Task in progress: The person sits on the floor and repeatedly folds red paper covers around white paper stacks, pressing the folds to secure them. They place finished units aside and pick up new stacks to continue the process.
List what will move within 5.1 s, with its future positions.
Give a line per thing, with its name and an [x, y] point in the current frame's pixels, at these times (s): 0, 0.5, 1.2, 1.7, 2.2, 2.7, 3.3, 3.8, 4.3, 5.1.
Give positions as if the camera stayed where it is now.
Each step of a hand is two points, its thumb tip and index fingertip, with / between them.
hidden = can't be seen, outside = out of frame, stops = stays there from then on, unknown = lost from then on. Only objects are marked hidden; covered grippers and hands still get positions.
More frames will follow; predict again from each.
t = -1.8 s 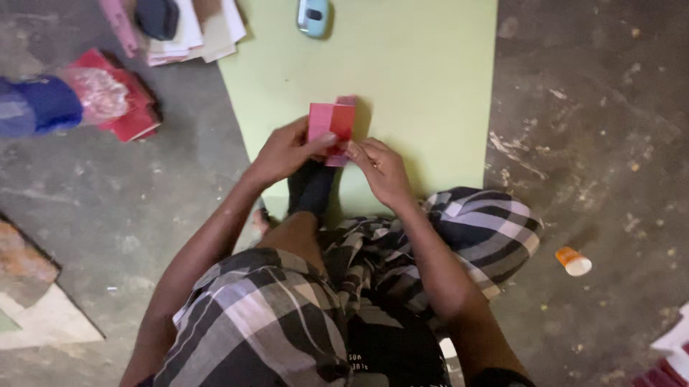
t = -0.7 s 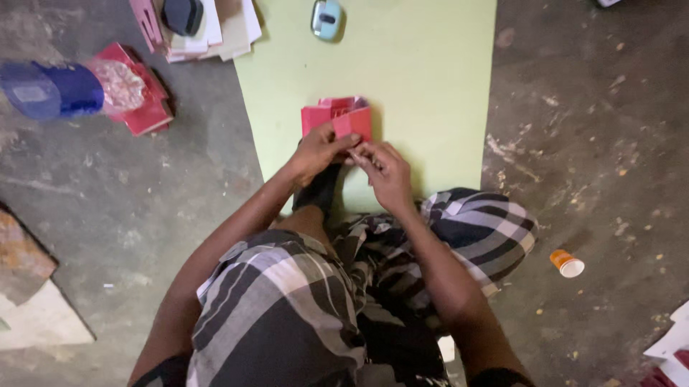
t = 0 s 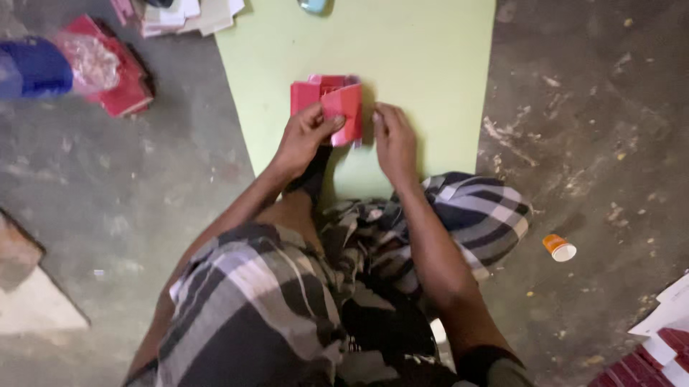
orange paper cup: [559, 247] [559, 247] [559, 247] [559, 247] [559, 247] [559, 247] [462, 294] hidden hidden [562, 242]
left hand: [343, 119]/[336, 125] [339, 121]/[342, 120] [336, 121]/[340, 118] [334, 121]/[339, 115] [328, 120]/[329, 117] [315, 113]/[321, 109] [320, 118]/[325, 113] [323, 122]/[330, 115] [319, 123]/[325, 116] [327, 123]/[330, 108]
right hand: [372, 123]/[374, 112] [362, 122]/[373, 105] [360, 119]/[373, 99] [365, 114]/[375, 99] [361, 114]/[366, 103] [542, 245]/[584, 281] [449, 293]/[470, 278] [439, 382]/[436, 367] [439, 371]/[436, 361] [554, 240]/[577, 250]

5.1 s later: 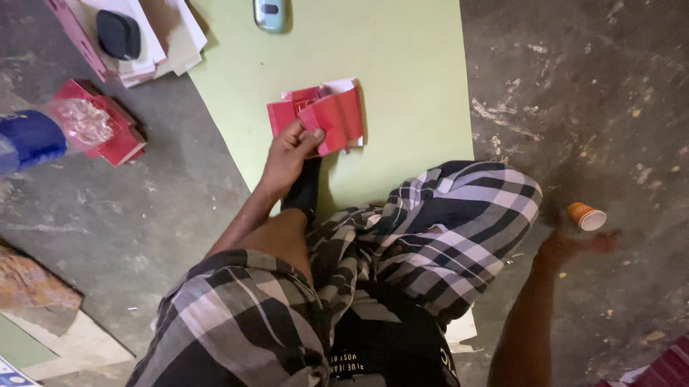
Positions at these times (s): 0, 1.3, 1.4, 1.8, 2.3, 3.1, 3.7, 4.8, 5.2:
left hand: [319, 134]/[320, 118] [322, 138]/[327, 134] [322, 138]/[327, 133] [323, 138]/[328, 137] [325, 135]/[324, 141] [328, 134]/[329, 136] [331, 131]/[335, 133] [332, 131]/[333, 124] [326, 130]/[331, 126]
right hand: [586, 213]/[613, 220] [350, 130]/[359, 109] [348, 127]/[352, 109] [349, 132]/[358, 108] [349, 124]/[354, 108] [352, 119]/[360, 105] [354, 123]/[365, 104] [375, 153]/[371, 146] [353, 164]/[351, 156]

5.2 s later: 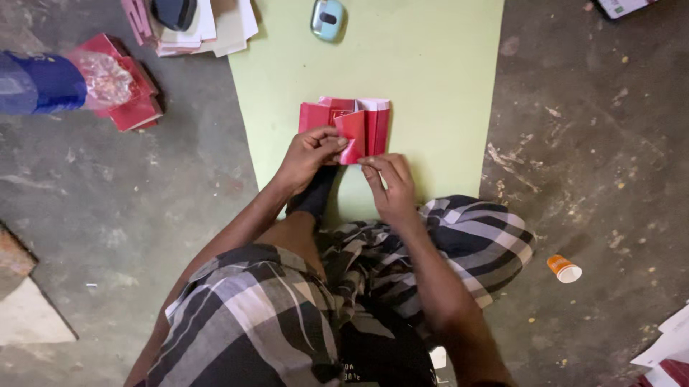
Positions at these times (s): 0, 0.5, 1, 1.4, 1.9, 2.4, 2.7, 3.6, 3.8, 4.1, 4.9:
left hand: [339, 141]/[344, 138] [343, 143]/[346, 142] [343, 145]/[348, 143] [344, 145]/[348, 144] [344, 146]/[348, 145] [345, 145]/[349, 144] [344, 145]/[348, 145] [343, 145]/[348, 146] [343, 147]/[347, 147] [347, 140]/[350, 135] [339, 119]/[330, 108]
right hand: [361, 179]/[361, 171] [374, 139]/[385, 126] [367, 144]/[379, 130] [375, 138]/[386, 127] [366, 145]/[378, 130] [369, 140]/[376, 129] [375, 138]/[386, 125] [362, 144]/[376, 131] [362, 145]/[377, 128] [371, 140]/[384, 128] [373, 156]/[381, 131]

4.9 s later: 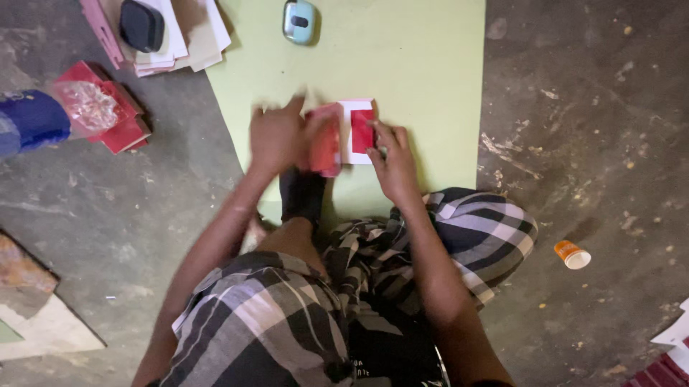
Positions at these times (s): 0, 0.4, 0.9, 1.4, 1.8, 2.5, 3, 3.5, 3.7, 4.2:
left hand: [329, 119]/[321, 107] [347, 144]/[353, 145] [340, 145]/[346, 138] [335, 147]/[338, 142] [336, 152]/[341, 140] [336, 153]/[341, 149] stops
right hand: [368, 152]/[375, 126] [349, 168]/[348, 158] [379, 190]/[367, 201] [378, 140]/[386, 116] [359, 147]/[397, 106] [362, 139]/[396, 106] [358, 141]/[401, 102] [361, 138]/[406, 105] [364, 135]/[412, 102] [355, 148]/[406, 105]

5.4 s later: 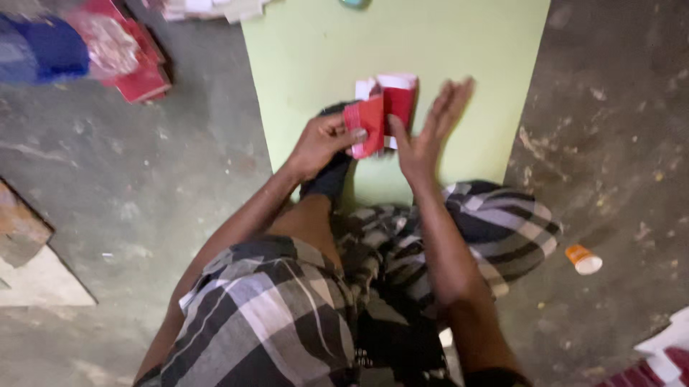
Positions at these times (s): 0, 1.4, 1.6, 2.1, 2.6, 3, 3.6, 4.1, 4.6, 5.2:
left hand: [362, 133]/[369, 126] [378, 110]/[375, 93] [369, 101]/[366, 81] [375, 124]/[382, 128] [350, 127]/[354, 124] [353, 135]/[352, 136] [354, 135]/[359, 133] stops
right hand: [383, 123]/[442, 90] [391, 127]/[404, 111] [392, 127]/[402, 108] [374, 148]/[375, 139] [398, 165]/[407, 139] [382, 125]/[434, 86] [382, 123]/[438, 88] [378, 125]/[437, 90] [378, 125]/[443, 88] [384, 120]/[444, 84]

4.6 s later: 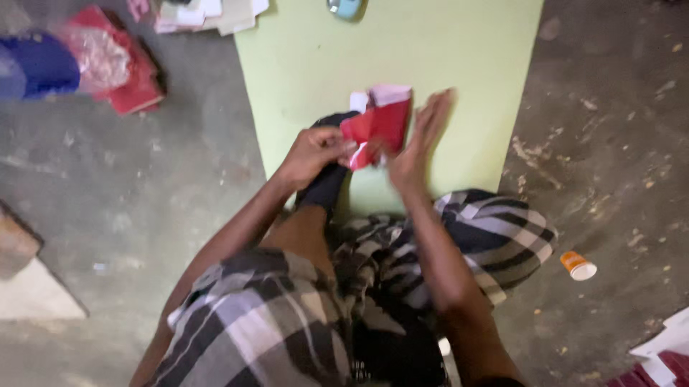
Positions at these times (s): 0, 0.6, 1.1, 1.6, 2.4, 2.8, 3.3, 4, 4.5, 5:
left hand: [349, 144]/[355, 145] [352, 143]/[353, 146] [350, 143]/[354, 143] [348, 142]/[353, 141] [349, 140]/[353, 142] [350, 140]/[352, 143] [348, 131]/[343, 124] [350, 126]/[355, 132] [352, 114]/[359, 103] [381, 160]/[405, 89]
right hand: [373, 135]/[436, 99] [379, 129]/[438, 95] [370, 138]/[431, 98] [371, 134]/[433, 96] [373, 132]/[433, 100] [377, 131]/[432, 95] [388, 129]/[435, 93] [374, 135]/[391, 113] [385, 138]/[391, 119] [408, 143]/[417, 149]

